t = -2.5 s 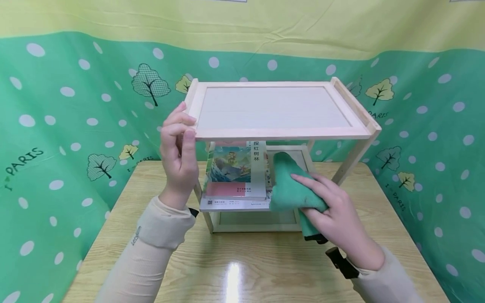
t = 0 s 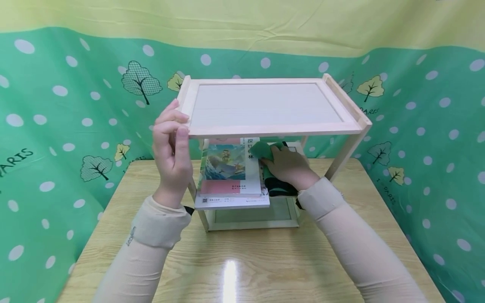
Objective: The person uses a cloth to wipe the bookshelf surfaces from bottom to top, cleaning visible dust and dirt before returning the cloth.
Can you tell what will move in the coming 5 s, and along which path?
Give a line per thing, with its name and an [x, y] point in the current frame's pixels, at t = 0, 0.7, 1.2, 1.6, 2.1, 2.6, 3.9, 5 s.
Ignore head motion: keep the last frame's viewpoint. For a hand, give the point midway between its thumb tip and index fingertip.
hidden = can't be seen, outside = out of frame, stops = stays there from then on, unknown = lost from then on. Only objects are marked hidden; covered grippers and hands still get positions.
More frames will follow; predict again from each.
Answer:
green cloth with black trim: [271, 165] [272, 169] [276, 170] [279, 172] [275, 163] [273, 158] [277, 175] [277, 179]
right hand: [264, 155] [269, 164] [276, 168] [280, 166] [278, 157] [272, 145] [269, 168] [274, 177]

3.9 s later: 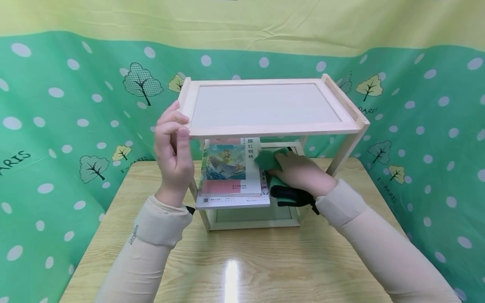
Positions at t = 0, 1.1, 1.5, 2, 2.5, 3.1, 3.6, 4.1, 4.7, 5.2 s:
green cloth with black trim: [277, 174] [277, 178] [276, 174] [274, 166] [274, 164] [277, 174] [279, 178] [284, 181] [297, 173] [327, 111]
right hand: [269, 167] [274, 176] [274, 168] [274, 162] [275, 160] [277, 169] [282, 172] [285, 177] [315, 175] [357, 100]

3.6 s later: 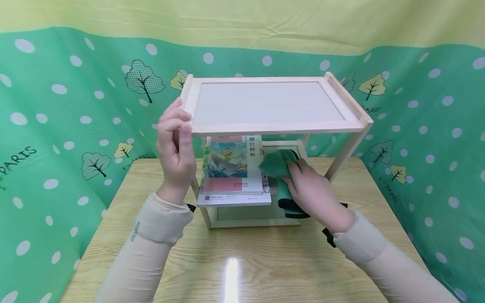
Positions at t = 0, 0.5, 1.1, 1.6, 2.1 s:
green cloth with black trim: [281, 177] [286, 179] [300, 172] [331, 109] hidden
right hand: [284, 170] [287, 175] [318, 173] [362, 98] unknown

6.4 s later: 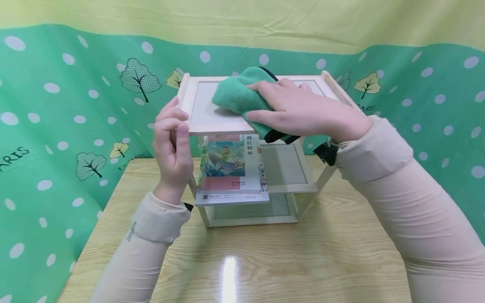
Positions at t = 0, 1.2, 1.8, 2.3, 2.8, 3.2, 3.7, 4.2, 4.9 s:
green cloth with black trim: [251, 100] [234, 103] [224, 104] [216, 102] [215, 101] [216, 103] [223, 103] [240, 104] [268, 103]
right hand: [243, 98] [222, 103] [209, 104] [202, 103] [199, 102] [203, 105] [216, 107] [236, 106] [264, 103]

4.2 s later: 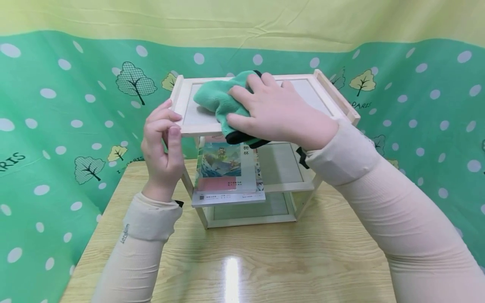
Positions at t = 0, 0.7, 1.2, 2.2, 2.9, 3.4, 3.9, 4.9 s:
green cloth with black trim: [233, 104] [261, 102] [260, 102] [273, 101] [282, 97] [281, 90] [280, 86] [279, 84]
left hand: [169, 127] [169, 121] [169, 113] [169, 114] stops
right hand: [229, 106] [257, 102] [257, 102] [272, 100] [279, 92] [278, 83] [276, 80] [275, 76]

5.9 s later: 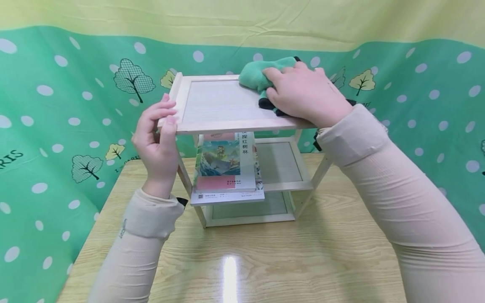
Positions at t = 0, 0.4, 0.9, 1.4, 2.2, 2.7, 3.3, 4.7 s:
green cloth with black trim: [273, 82] [269, 82] [263, 82] [257, 81] [253, 82] [249, 81] [243, 81] [221, 82]
right hand: [265, 79] [259, 80] [253, 80] [246, 79] [240, 79] [237, 80] [229, 80] [206, 81]

